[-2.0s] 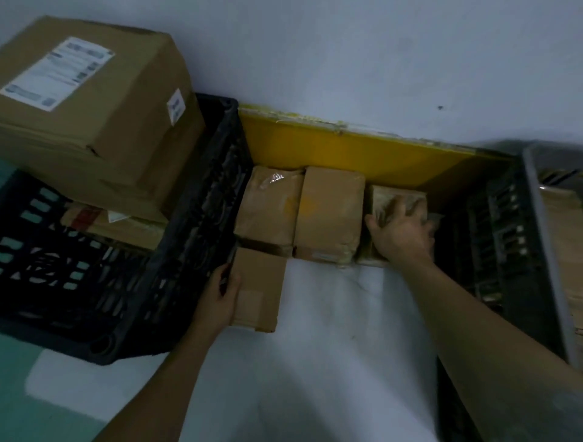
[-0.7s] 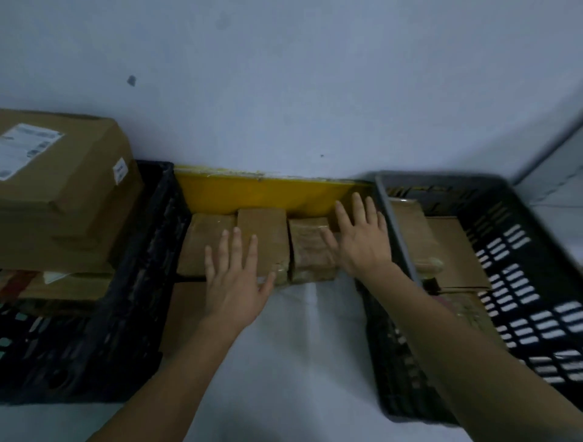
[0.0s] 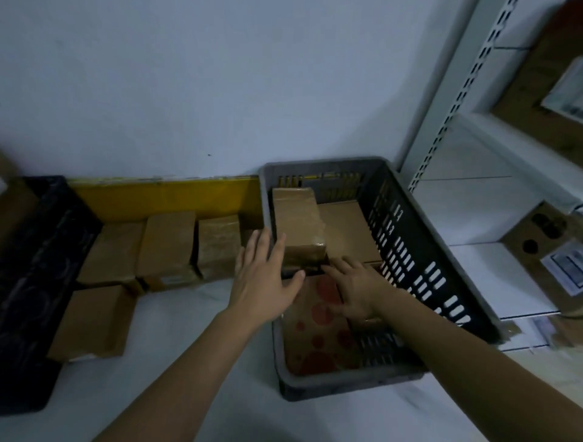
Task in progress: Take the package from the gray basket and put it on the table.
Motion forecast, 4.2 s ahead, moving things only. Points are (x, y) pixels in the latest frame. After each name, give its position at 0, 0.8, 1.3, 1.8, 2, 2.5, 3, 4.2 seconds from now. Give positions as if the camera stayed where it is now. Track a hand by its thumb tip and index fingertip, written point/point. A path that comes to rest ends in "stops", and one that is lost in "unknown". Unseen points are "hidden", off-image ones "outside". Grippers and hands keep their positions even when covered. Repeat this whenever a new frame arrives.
cardboard box with red dots: (317, 325) (326, 323) (346, 276) (273, 190) (231, 206) (186, 259) (165, 307) (163, 326)
long taped package with shipping label: (298, 224) (298, 224) (298, 224) (298, 224) (298, 224) (305, 228) (307, 176) (224, 302)
left hand: (303, 269)/(282, 231) (302, 274)/(285, 247) (332, 257)/(304, 229) (235, 176)/(243, 176) (194, 190)/(207, 191) (146, 242)/(164, 244) (127, 289)/(143, 289) (155, 317)/(137, 294)
right hand: (323, 309)/(323, 264) (326, 305)/(323, 283) (357, 223)/(347, 224) (348, 189)/(351, 176) (294, 236)/(310, 214) (279, 246)/(307, 220) (291, 205)/(315, 172) (192, 341)/(227, 308)

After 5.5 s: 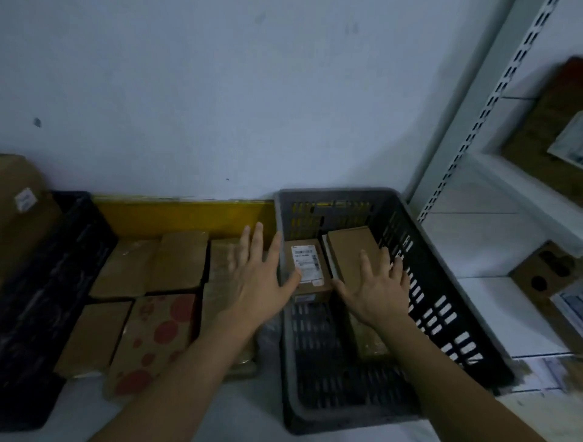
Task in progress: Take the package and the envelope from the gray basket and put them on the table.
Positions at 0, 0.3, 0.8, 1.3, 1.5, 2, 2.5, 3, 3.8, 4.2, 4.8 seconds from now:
wide flat cardboard mailer box: (355, 258) (355, 258) (362, 252) (342, 208) (315, 200) (311, 208) (291, 206) (135, 246) (128, 265) (137, 267) (117, 267)
white padded envelope: (329, 256) (329, 256) (329, 256) (329, 256) (329, 256) (353, 255) (362, 214) (258, 209) (194, 254) (189, 258) (184, 255)
left hand: (301, 267)/(277, 229) (336, 281)/(315, 242) (337, 284)/(315, 251) (335, 226)/(319, 214) (305, 210)/(285, 197) (300, 221)/(276, 207) (276, 218)/(260, 209) (93, 262)/(86, 262) (93, 267)/(91, 267) (131, 274)/(112, 267) (162, 246)/(147, 231)
right hand: (334, 276)/(366, 251) (344, 287)/(371, 260) (344, 284)/(369, 262) (360, 250)/(367, 229) (369, 270)/(382, 256) (356, 279)/(377, 265) (392, 226)/(386, 226) (292, 219)/(290, 196) (217, 263)/(217, 252) (189, 280)/(209, 263) (199, 250)/(223, 232)

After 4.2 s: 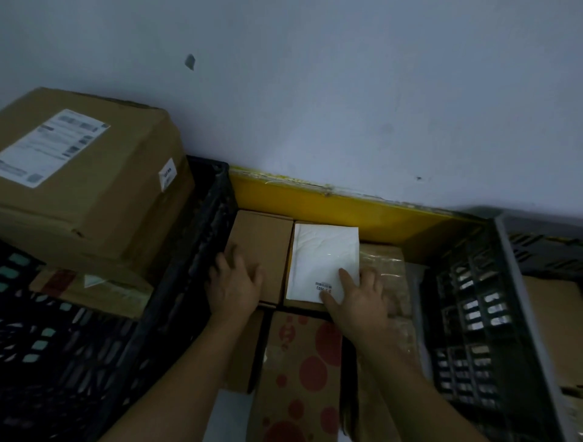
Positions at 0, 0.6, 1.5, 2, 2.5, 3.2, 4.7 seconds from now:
flat cardboard box with slotted ends: (556, 328) (556, 328) (556, 328) (574, 331) outside (578, 259) (230, 339)
plain flat cardboard box: hidden hidden hidden hidden outside (541, 325) (375, 299)
left hand: (257, 268)/(235, 251) (307, 254)/(286, 225) (572, 362)/(539, 304) (547, 357)/(523, 305) outside (555, 283)/(519, 248) (181, 352)/(182, 331)
right hand: (323, 293)/(343, 271) (367, 282)/(393, 256) (550, 377)/outside (546, 356)/(581, 331) outside (509, 366)/(538, 329) (334, 350)/(380, 301)

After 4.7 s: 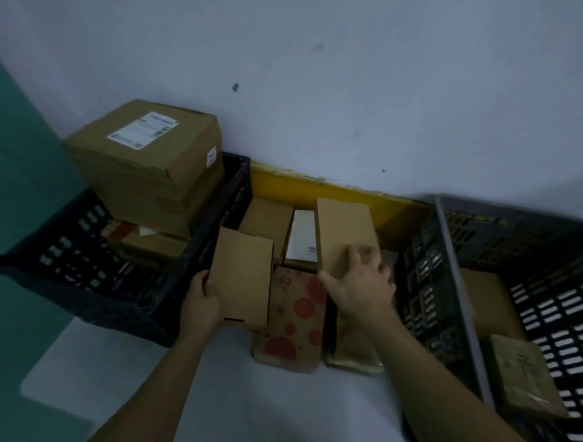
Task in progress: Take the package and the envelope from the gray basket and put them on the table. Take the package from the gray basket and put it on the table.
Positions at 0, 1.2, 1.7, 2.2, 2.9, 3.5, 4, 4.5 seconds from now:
flat cardboard box with slotted ends: (241, 278) (309, 252) (314, 239) stops
plain flat cardboard box: (346, 242) (369, 250) (365, 253) stops
small taped box with handwriting: (527, 375) (527, 375) (527, 375) (527, 375) (520, 375) (524, 354) (531, 262) (515, 255)
left hand: (207, 277)/(206, 270) (281, 252)/(278, 245) (327, 264)/(304, 239) (350, 242)/(333, 219) (502, 303)/(487, 264) (507, 307)/(487, 275) (539, 267)/(474, 240) (523, 260)/(460, 237)
right hand: (316, 271)/(351, 249) (342, 268)/(373, 260) (343, 266)/(366, 260) (365, 251)/(387, 234) (502, 363)/(525, 338) (491, 338)/(508, 311) (565, 254)/(552, 249) (455, 332)/(480, 311)

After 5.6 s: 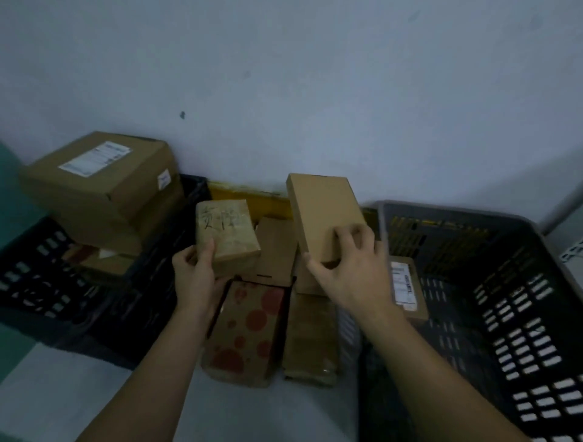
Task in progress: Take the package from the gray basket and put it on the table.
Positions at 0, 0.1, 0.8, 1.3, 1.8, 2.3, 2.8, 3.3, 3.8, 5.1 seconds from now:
long taped package with shipping label: (312, 334) (312, 334) (312, 334) (312, 334) (312, 334) (304, 336) (308, 347) (291, 341) (271, 314) (292, 285)
small taped box with handwriting: (227, 236) (209, 239) (221, 238) (227, 233) (221, 232) stops
plain flat cardboard box: (326, 219) (301, 226) (270, 244) stops
left hand: (209, 242)/(202, 249) (188, 242)/(186, 247) (197, 232)/(201, 228) (230, 238)/(213, 225) (248, 267)/(241, 243) (261, 325)/(257, 294) (279, 350)/(271, 317) (285, 336)/(276, 306) (236, 301)/(252, 297) (228, 276)/(235, 254)
right hand: (306, 256)/(336, 231) (274, 259)/(309, 238) (239, 264)/(272, 256) (236, 269)/(268, 251) (285, 299)/(320, 280) (271, 357)/(322, 332) (271, 387)/(316, 363) (251, 393)/(311, 356) (293, 360)/(313, 334) (305, 333)/(322, 304)

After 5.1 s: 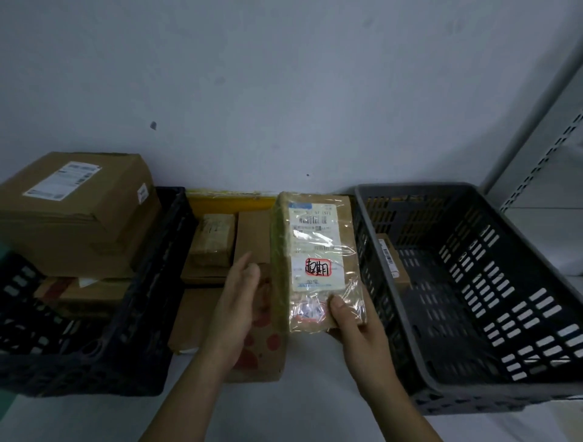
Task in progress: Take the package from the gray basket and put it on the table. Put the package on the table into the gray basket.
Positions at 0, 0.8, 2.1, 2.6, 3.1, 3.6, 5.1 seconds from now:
cardboard box with red dots: (260, 333) (260, 333) (260, 333) (260, 333) (260, 333) (260, 333) (269, 286)
long taped package with shipping label: (319, 262) (428, 234) (422, 254) stops
left hand: (258, 266)/(251, 249) (383, 236)/(391, 214) (405, 258)/(373, 227) (399, 257)/(369, 229) (360, 257)/(331, 233) (265, 312)/(239, 283) (245, 304)/(260, 299)
right hand: (335, 303)/(340, 277) (453, 274)/(480, 239) (428, 270)/(429, 261) (420, 266)/(436, 250) (416, 243)/(421, 223) (300, 286)/(317, 253) (300, 320)/(300, 294)

